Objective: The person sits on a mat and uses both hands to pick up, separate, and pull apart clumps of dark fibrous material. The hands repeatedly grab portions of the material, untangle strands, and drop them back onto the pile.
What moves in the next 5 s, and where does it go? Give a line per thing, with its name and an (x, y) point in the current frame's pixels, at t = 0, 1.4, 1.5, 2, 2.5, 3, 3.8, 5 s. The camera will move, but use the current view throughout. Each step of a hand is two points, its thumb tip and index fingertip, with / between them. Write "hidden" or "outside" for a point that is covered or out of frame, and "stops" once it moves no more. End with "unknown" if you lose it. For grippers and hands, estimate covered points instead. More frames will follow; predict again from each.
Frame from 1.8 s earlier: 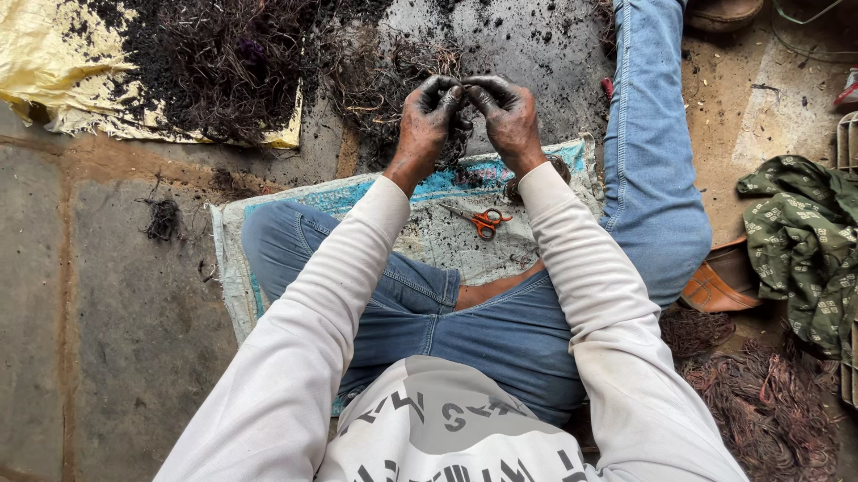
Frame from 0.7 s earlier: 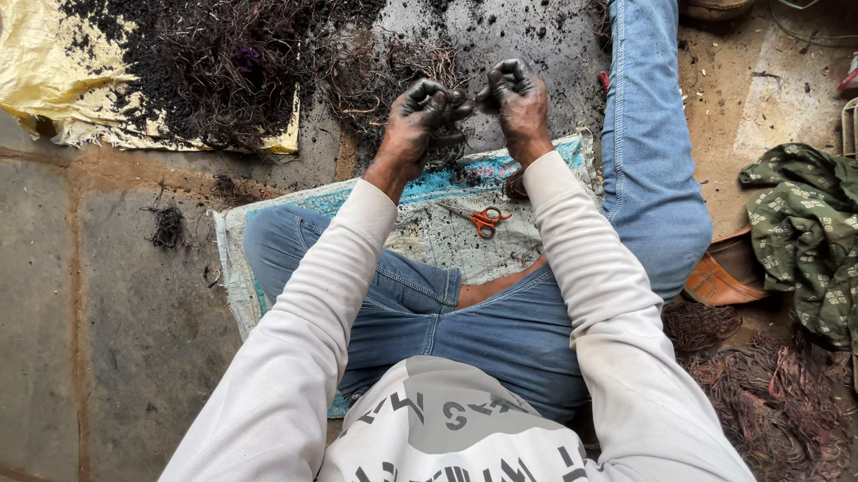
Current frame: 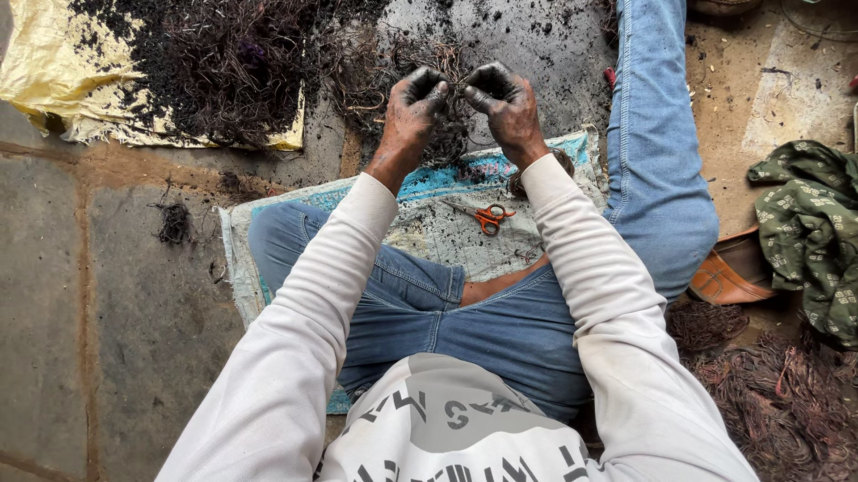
tangled clump of dark wire strands: (449, 118) (451, 117) (450, 118) (451, 118) (450, 117) (444, 118) (416, 137) (435, 154)
left hand: (458, 68)/(458, 77) (464, 78)/(466, 81) (467, 80)/(469, 81) (464, 78)/(467, 76) (456, 84)/(458, 74) (446, 93)/(448, 80) (428, 135)/(430, 120) (441, 129)/(449, 104)
right hand: (458, 81)/(464, 85) (452, 90)/(453, 78) (452, 86)/(453, 78) (468, 65)/(454, 61) (452, 79)/(451, 68) (441, 92)/(441, 75) (448, 118)/(438, 113) (448, 112)/(446, 103)

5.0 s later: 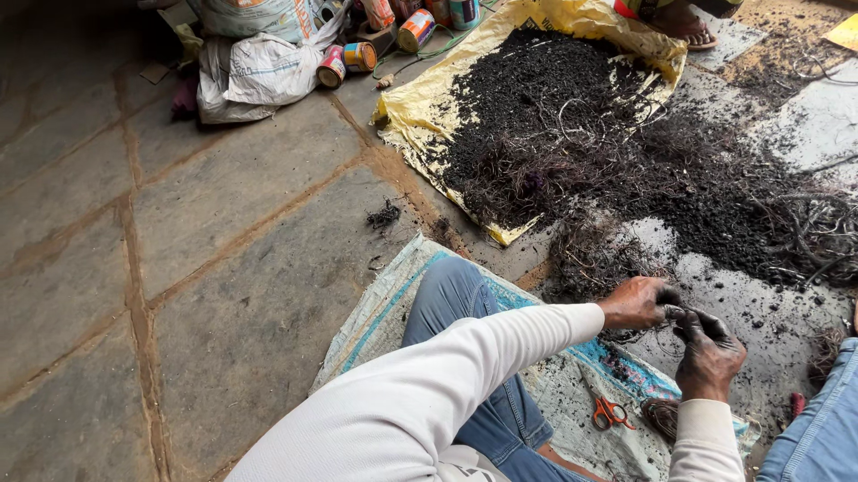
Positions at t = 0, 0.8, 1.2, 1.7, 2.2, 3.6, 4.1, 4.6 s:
left hand: (674, 310)/(690, 301) (721, 302)/(714, 297) (722, 302)/(722, 300) (705, 299)/(697, 299) (701, 309)/(696, 309) (702, 307)/(706, 309) (701, 305)/(698, 305) (700, 298)/(694, 299)
right hand: (688, 305)/(691, 299) (705, 303)/(708, 291) (717, 303)/(710, 302) (716, 304)/(716, 300) (681, 317)/(684, 303) (710, 300)/(703, 299) (683, 305)/(686, 298) (687, 306)/(689, 298)

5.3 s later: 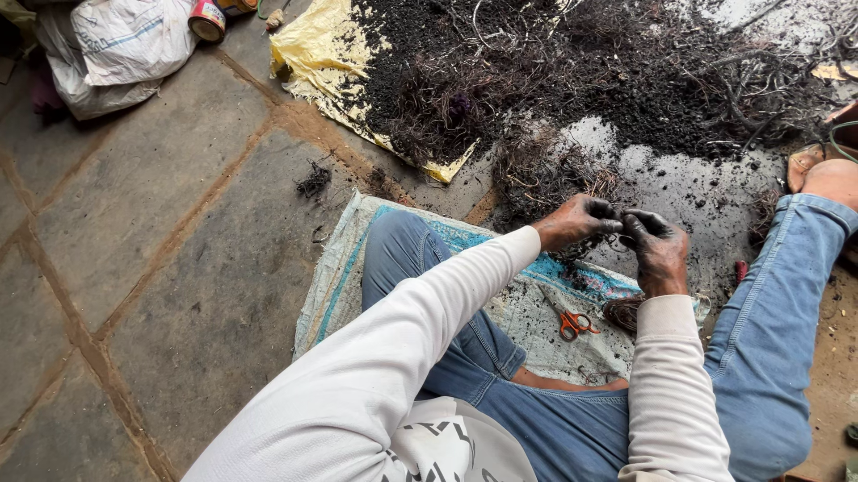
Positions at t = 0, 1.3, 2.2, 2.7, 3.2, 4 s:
tangled clump of dark wire strands: (595, 238) (594, 235) (611, 228) (601, 228) (598, 229) (627, 234)
left hand: (634, 226)/(629, 229) (623, 217)/(618, 194) (637, 209)/(628, 197) (636, 212)/(642, 211) (641, 214)/(636, 208) (647, 224)/(645, 217)
right hand: (627, 216)/(627, 208) (633, 205)/(634, 195) (638, 206)/(641, 201) (636, 210)/(641, 198) (646, 209)/(659, 194) (674, 214)/(708, 199)

